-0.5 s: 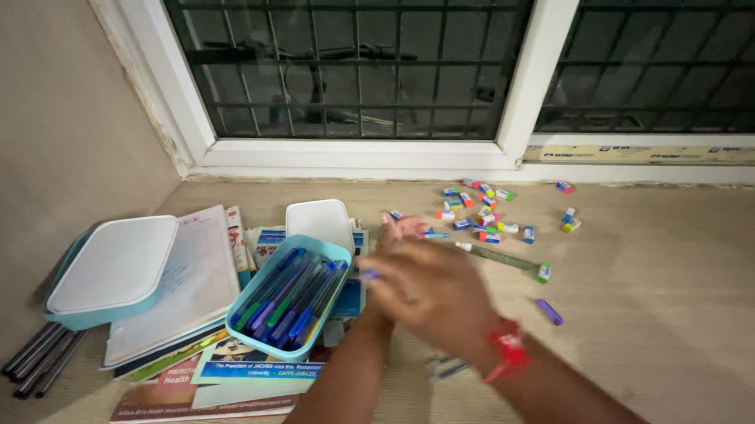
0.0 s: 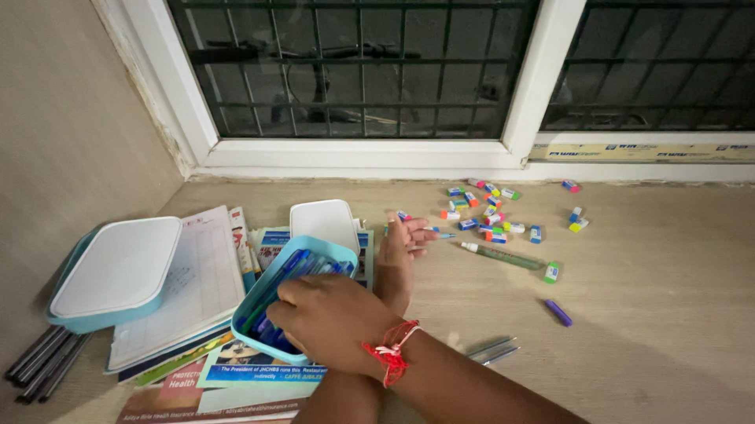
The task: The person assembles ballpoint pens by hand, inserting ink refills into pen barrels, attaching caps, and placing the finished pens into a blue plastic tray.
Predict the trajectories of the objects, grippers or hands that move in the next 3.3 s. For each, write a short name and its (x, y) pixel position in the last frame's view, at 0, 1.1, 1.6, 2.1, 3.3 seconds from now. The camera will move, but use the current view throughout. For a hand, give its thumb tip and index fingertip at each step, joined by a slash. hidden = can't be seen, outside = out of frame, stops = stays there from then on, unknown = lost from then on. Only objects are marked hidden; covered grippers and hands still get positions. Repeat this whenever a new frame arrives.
bunch of grey pens: (491, 351) (491, 351) (508, 346) (483, 292) (485, 285)
purple pen cap: (558, 312) (558, 312) (558, 312) (558, 312) (515, 258)
left hand: (390, 221)/(425, 224) (486, 339)/(469, 331) (482, 367)/(469, 338) (457, 302)/(456, 294) (457, 298)/(451, 296)
right hand: (289, 333)/(292, 323) (598, 247)/(581, 219) (601, 255)/(568, 241) (591, 259)/(577, 251) (517, 263)/(510, 252)

